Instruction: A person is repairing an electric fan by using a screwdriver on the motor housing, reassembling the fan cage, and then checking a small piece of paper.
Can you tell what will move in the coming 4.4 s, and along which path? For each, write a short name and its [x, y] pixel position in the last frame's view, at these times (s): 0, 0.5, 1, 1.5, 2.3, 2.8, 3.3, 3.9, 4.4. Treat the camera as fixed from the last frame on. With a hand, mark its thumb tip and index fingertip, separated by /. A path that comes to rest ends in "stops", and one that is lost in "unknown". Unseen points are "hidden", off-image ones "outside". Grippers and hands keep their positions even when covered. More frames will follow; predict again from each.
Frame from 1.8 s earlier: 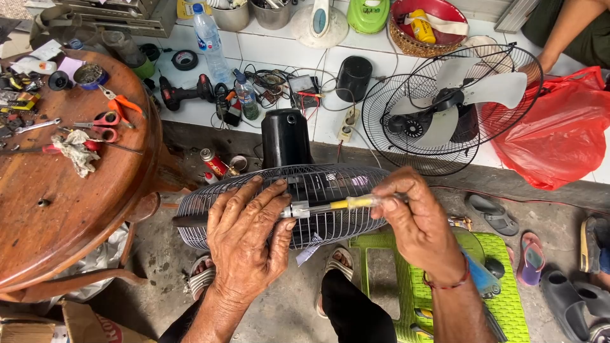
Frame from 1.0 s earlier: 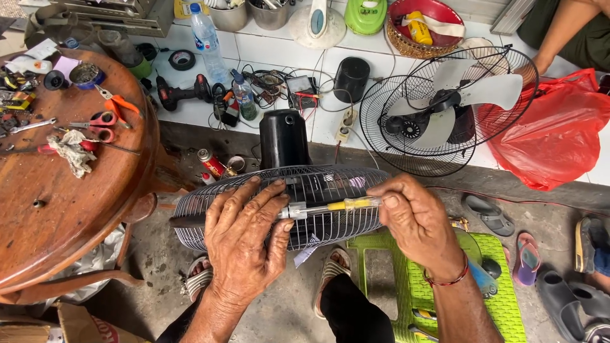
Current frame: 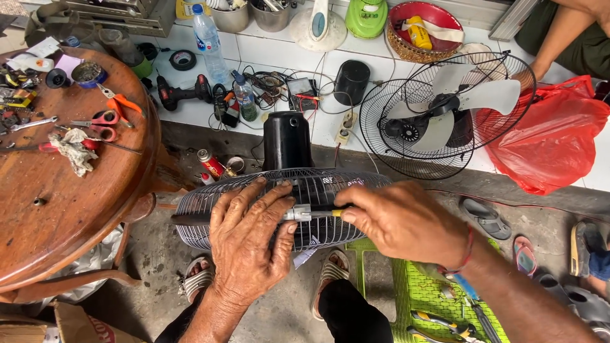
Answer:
yellow-handled tester screwdriver: [337, 212] [344, 211] [347, 211] [338, 209] [336, 213] [334, 214] [320, 212] [319, 208] [334, 199]
right hand: [343, 217]/[340, 204] [341, 218]/[342, 204] [344, 226]/[349, 205] [343, 214]/[348, 204] [341, 218]/[337, 212] [345, 216]/[336, 213] [346, 214]/[318, 207] [345, 212]/[320, 205] [353, 205]/[341, 195]

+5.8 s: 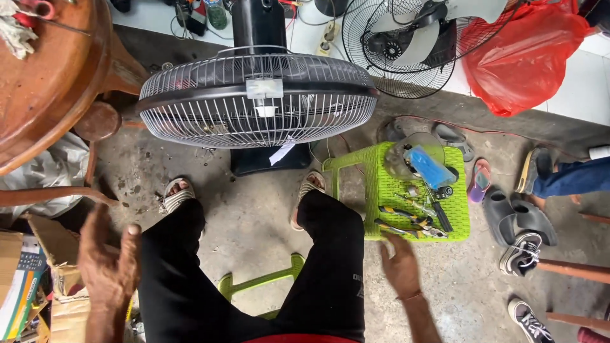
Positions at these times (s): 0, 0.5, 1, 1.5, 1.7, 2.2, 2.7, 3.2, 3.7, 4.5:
black electric fan with wire cage: [259, 98] [259, 98] [261, 104] [263, 84] [260, 63] [254, 28] [253, 33] [253, 52] stops
left hand: [133, 229]/[98, 205] [210, 286]/[186, 243] [188, 162]/[130, 92] [181, 130]/[147, 84] [176, 103]/[140, 67] [144, 27]/[106, 28] [144, 30]/[98, 5] [141, 60]/[92, 27] [100, 127]/[56, 89] [247, 289]/[238, 274]
right hand: [378, 244]/[381, 233] [324, 254]/[344, 222] [350, 130]/[379, 73] [372, 98]/[380, 60] [374, 75]/[380, 39] [377, 14]/[375, 7] [383, 23]/[388, 1] [400, 51]/[406, 23] [410, 108]/[425, 72] [281, 271]/[288, 261]

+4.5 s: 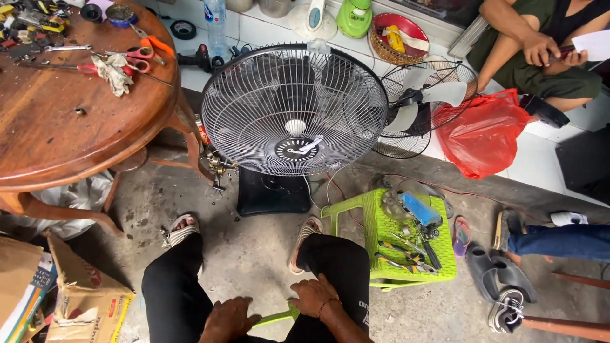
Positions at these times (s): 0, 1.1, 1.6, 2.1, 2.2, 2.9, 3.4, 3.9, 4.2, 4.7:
right hand: [291, 301]/[298, 293] [312, 54]/[309, 54] [310, 55]/[305, 58] [370, 237]/[377, 223] [341, 290]/[351, 258] [332, 260]/[343, 247] [337, 259]/[344, 249] [337, 258]/[345, 249] [336, 255]/[346, 249] [338, 252]/[345, 249]

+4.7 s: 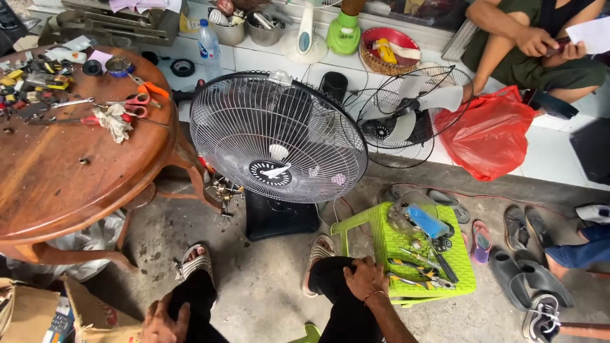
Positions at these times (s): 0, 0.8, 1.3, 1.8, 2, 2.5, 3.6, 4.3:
left hand: [188, 305]/[170, 291] [214, 317]/[198, 301] [202, 308]/[189, 296] stops

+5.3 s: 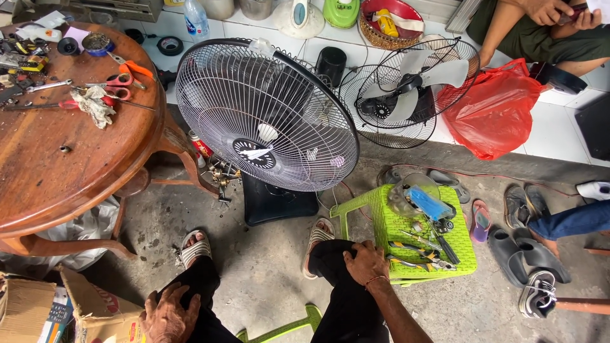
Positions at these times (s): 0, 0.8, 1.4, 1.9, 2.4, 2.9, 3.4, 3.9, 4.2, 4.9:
left hand: [199, 296]/[188, 287] [198, 296]/[188, 287] [198, 296]/[188, 287] [198, 297]/[188, 287] [199, 296]/[188, 286] [199, 296]/[189, 286] [198, 296]/[187, 284] [192, 300]/[167, 295] [210, 314]/[177, 290] [199, 282]/[185, 283]
right hand: [345, 252]/[352, 248] [345, 253]/[352, 248] [345, 252]/[352, 248] [345, 252]/[352, 248] [345, 253]/[352, 248] [345, 253]/[353, 248] [345, 253]/[352, 248] [345, 252]/[351, 249] [345, 253]/[351, 250] [337, 83]/[317, 70]

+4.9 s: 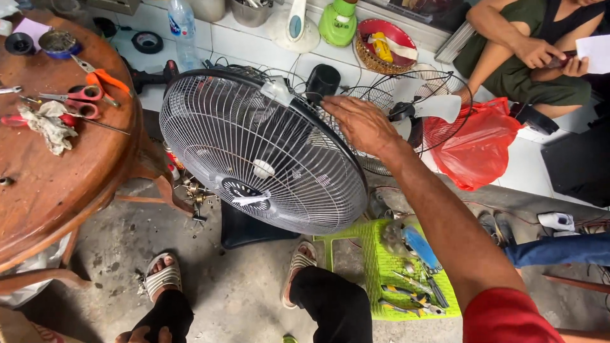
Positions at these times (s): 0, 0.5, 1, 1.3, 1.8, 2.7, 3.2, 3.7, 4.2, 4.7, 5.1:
left hand: [168, 323]/[151, 324] [164, 329]/[147, 329] [157, 330]/[140, 328] [156, 330]/[141, 330] [155, 329]/[139, 329] [156, 327]/[141, 329] [159, 320]/[144, 324] [168, 327]/[150, 327] [154, 340]/[133, 334] outside/[135, 334] outside/[136, 333]
right hand: [346, 121]/[326, 104] [326, 109]/[307, 93] [316, 112]/[304, 91] [309, 110]/[299, 86] [310, 112]/[299, 93] [315, 113]/[303, 97] [406, 138]/[405, 118] [325, 314]/[333, 294] [330, 299]/[336, 293] stops

